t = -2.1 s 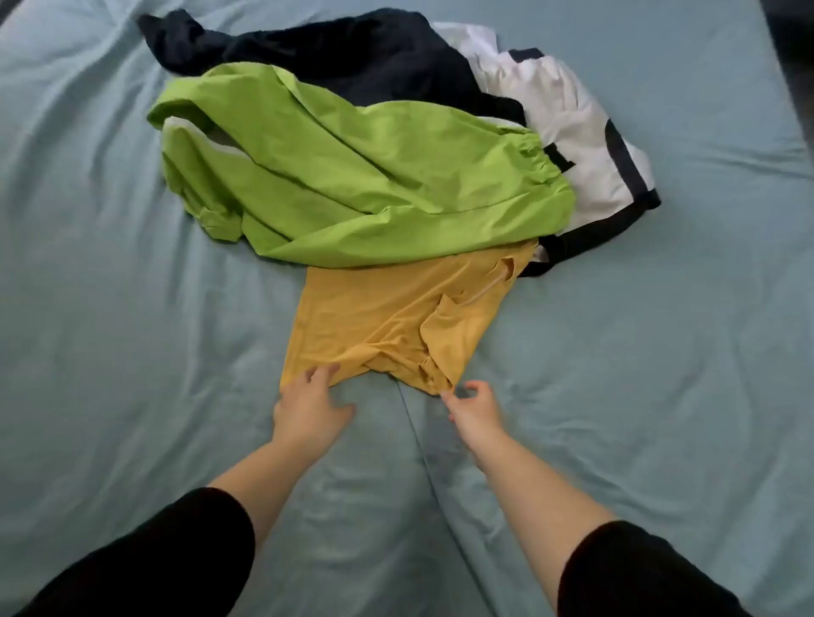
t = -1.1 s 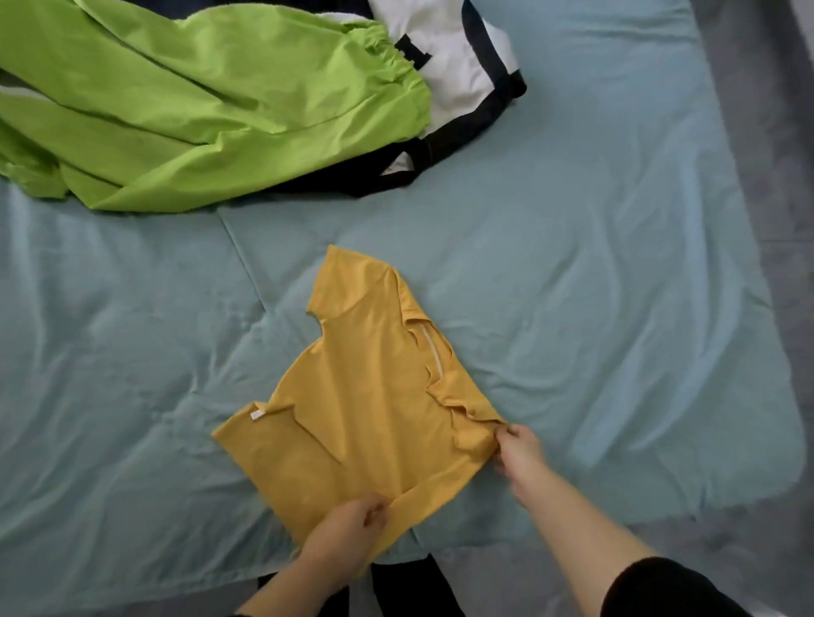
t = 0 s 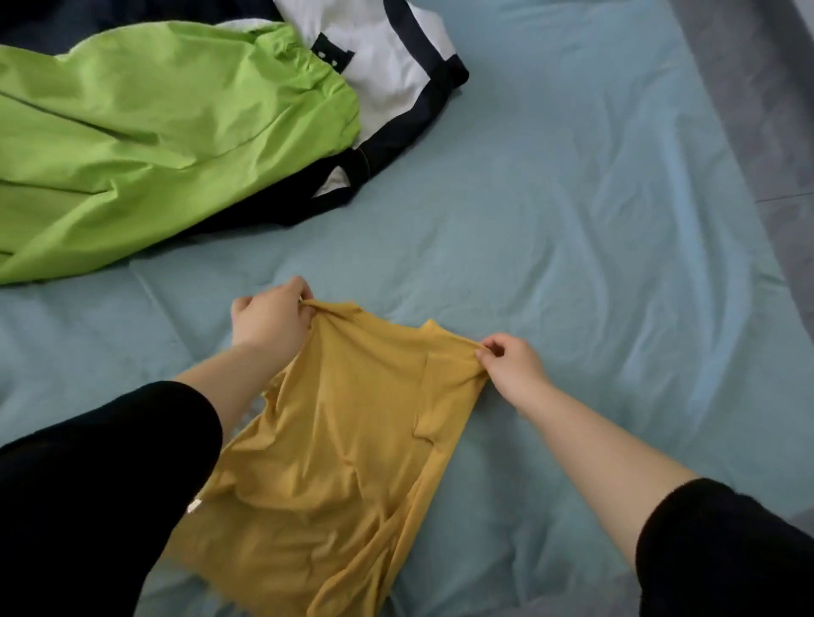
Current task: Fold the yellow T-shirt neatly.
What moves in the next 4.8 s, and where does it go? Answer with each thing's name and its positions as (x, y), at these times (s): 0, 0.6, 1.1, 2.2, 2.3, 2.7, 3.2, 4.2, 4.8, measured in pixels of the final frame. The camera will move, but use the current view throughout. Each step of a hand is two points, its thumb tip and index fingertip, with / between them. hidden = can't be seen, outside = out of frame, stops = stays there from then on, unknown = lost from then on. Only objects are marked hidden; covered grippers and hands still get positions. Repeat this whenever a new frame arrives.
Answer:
yellow T-shirt: (343, 439) (338, 402) (339, 398) (364, 453) (364, 453) (367, 448) (368, 456) (347, 454) (359, 452)
left hand: (306, 297)/(307, 299) (260, 423)/(226, 409) (240, 485)/(233, 484) (399, 476)/(362, 410) (433, 474)/(378, 393) (438, 475)/(369, 393) (410, 479)/(372, 395) (185, 376)/(187, 378) (297, 456)/(276, 396)
right hand: (476, 350)/(474, 351) (408, 442)/(431, 451) (390, 497)/(395, 502) (447, 417)/(454, 369) (449, 390)/(452, 361) (498, 365)/(507, 341) (389, 399)/(398, 349) (281, 356)/(296, 311) (374, 461)/(382, 406)

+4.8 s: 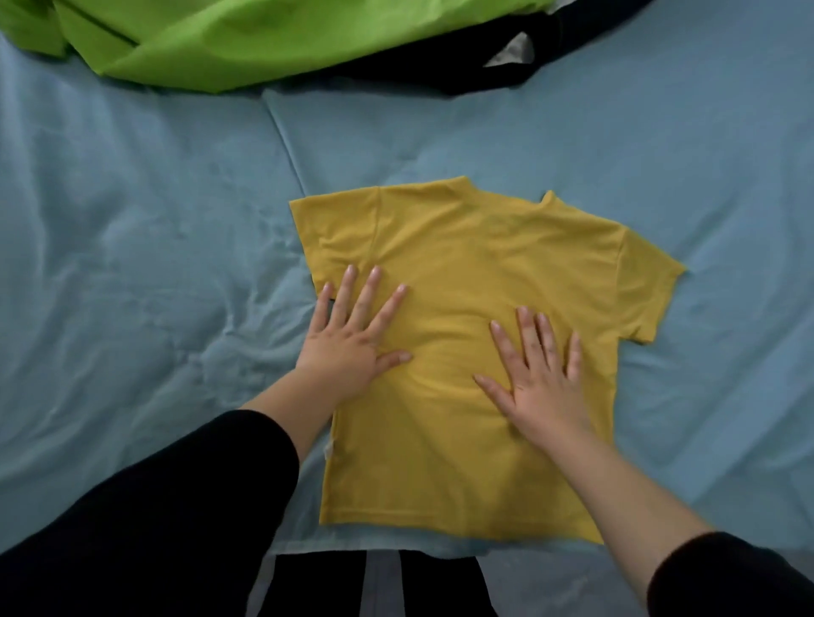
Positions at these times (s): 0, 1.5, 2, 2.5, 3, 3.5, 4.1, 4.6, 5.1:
yellow T-shirt: (473, 363) (488, 334) (499, 297) (482, 290) (487, 287) (500, 285) (499, 283) (497, 285) (482, 283)
left hand: (410, 350)/(396, 283) (408, 408)/(413, 406) (419, 210)/(432, 216) (438, 315)/(450, 264) (458, 297)/(456, 239) (552, 338)/(543, 247) (613, 314)/(623, 235) (579, 288)/(609, 233) (522, 305)/(558, 255)
right hand: (483, 376)/(500, 322) (612, 425)/(600, 415) (621, 241)/(617, 243) (502, 294)/(509, 247) (509, 272)/(530, 223) (624, 319)/(654, 296) (658, 293)/(663, 293) (611, 315)/(615, 281) (554, 348)/(554, 313)

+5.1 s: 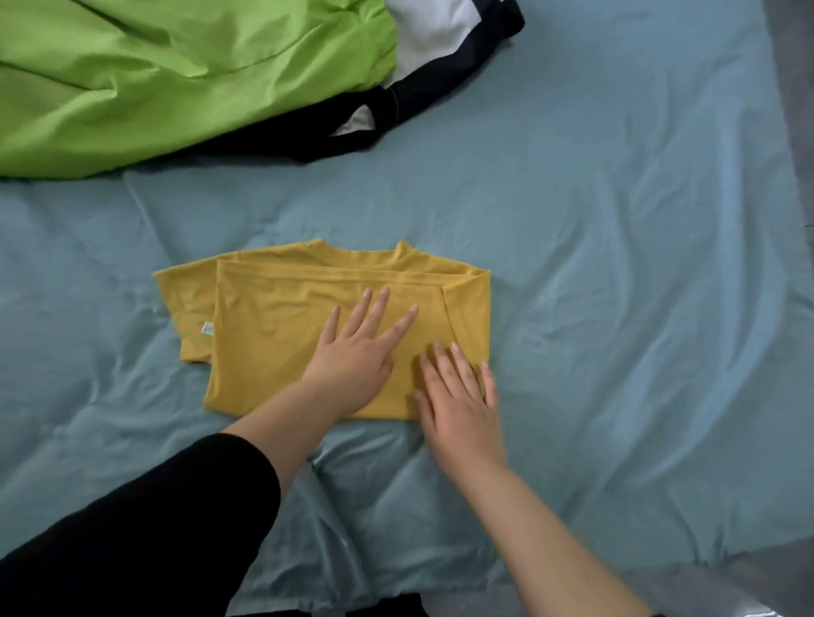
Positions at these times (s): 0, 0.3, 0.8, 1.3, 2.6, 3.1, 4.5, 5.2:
yellow T-shirt: (346, 333) (353, 339) (354, 337) (356, 334) (406, 334) (429, 332) (467, 336) (522, 251)
left hand: (391, 350)/(414, 301) (270, 351)/(263, 294) (202, 303)/(188, 304) (239, 278)/(250, 276) (394, 360)/(385, 350) (499, 372)/(482, 357) (430, 280)/(436, 285) (487, 288)/(501, 256)
right hand: (416, 389)/(421, 354) (287, 352)/(289, 304) (236, 322)/(252, 270) (286, 319)/(301, 275) (410, 294)/(401, 299) (494, 303)/(491, 302) (512, 326)/(513, 341) (562, 301)/(566, 265)

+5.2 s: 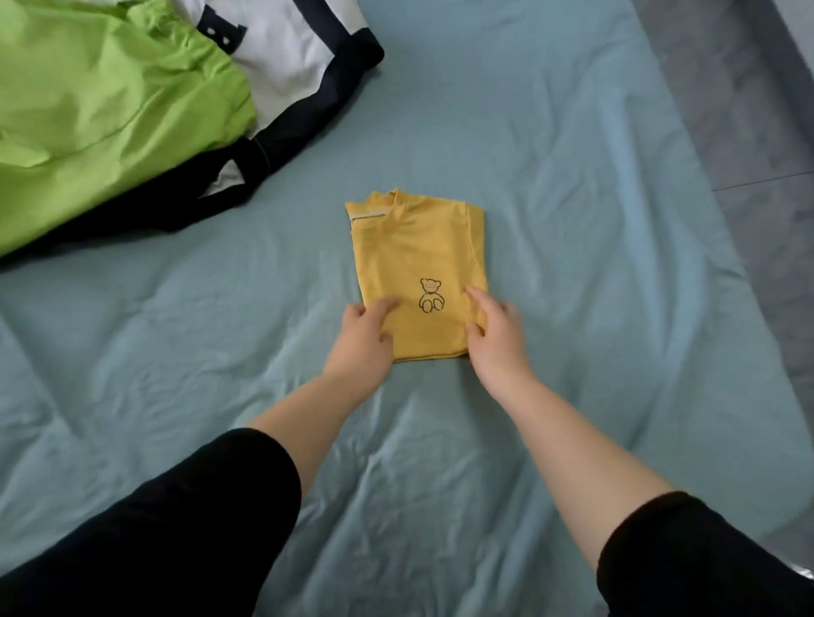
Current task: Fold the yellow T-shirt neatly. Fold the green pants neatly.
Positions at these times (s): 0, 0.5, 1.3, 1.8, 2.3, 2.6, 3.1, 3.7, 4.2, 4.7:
green pants with white stripes: (95, 115) (95, 115) (93, 178) (142, 304) (192, 450) (261, 479) (294, 494) (294, 465) (281, 355) (280, 359)
left hand: (385, 325)/(396, 288) (182, 346)/(116, 305) (145, 320)/(24, 311) (71, 474)/(119, 410) outside/(126, 588) outside outside outside outside (93, 455)/(102, 374)
right hand: (469, 322)/(468, 283) (290, 330)/(274, 295) (92, 242)/(110, 250) (110, 479)/(96, 490) (211, 576)/(198, 561) outside outside (395, 443)/(395, 444) (191, 155)/(226, 127) (111, 612)/outside

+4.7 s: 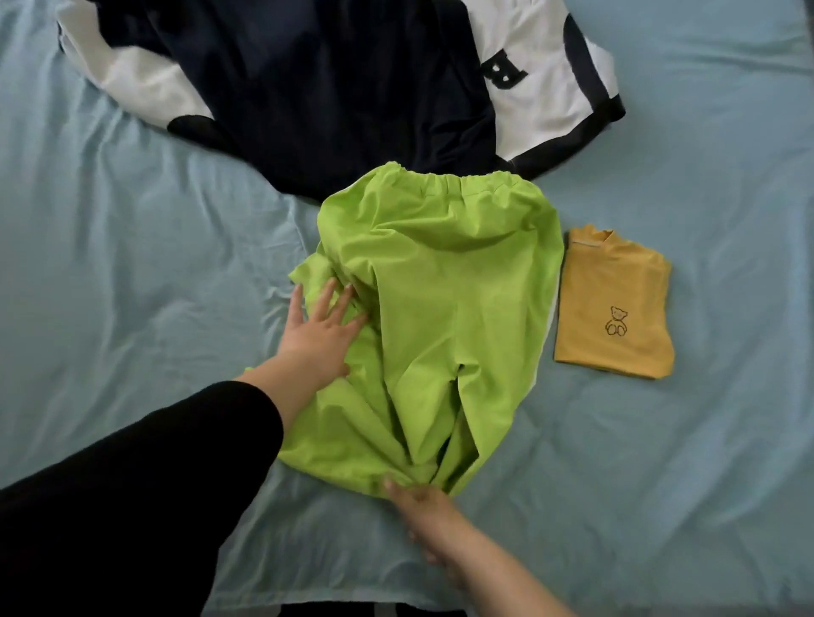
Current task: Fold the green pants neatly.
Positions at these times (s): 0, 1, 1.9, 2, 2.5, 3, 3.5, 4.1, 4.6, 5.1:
green pants with white stripes: (426, 331) (431, 390) (412, 452) (415, 447) (423, 399) (453, 440) (489, 452) (492, 450) (494, 451) (468, 413)
left hand: (351, 363)/(368, 306) (378, 533)/(370, 509) outside outside outside/(359, 589) (557, 599)/(538, 585) (552, 586)/(549, 573) (494, 598)/(481, 577) (514, 612)/(505, 591) outside/(513, 524)
right hand: (385, 477)/(391, 504) (413, 558)/(422, 543) outside outside (512, 607)/(558, 570) outside outside outside/(609, 612) outside/(672, 610) outside/(568, 553)

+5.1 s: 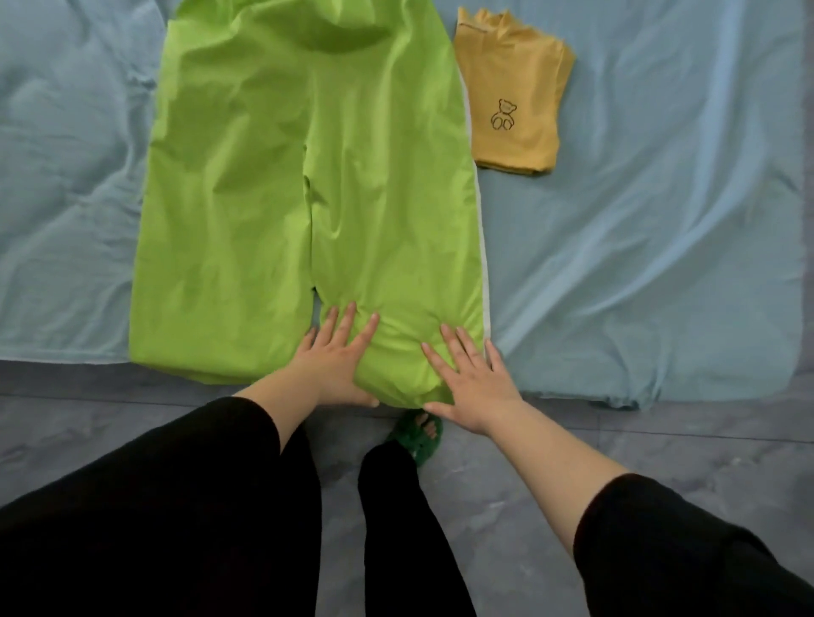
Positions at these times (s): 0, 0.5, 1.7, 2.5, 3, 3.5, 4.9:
green pants with white stripes: (312, 178) (302, 172) (280, 95) (207, 113) (309, 142) (331, 169) (327, 188)
left hand: (375, 401)/(374, 310) (286, 242)/(279, 203) (171, 198)/(182, 210) (132, 196)/(104, 138) (350, 177)/(348, 144) (337, 284)/(350, 266) (281, 326)/(274, 333)
right hand: (426, 400)/(427, 339) (336, 256)/(336, 222) (206, 59)/(237, 33) outside/(144, 11) (338, 30)/(359, 29) (383, 243)/(398, 251) (423, 333)/(431, 339)

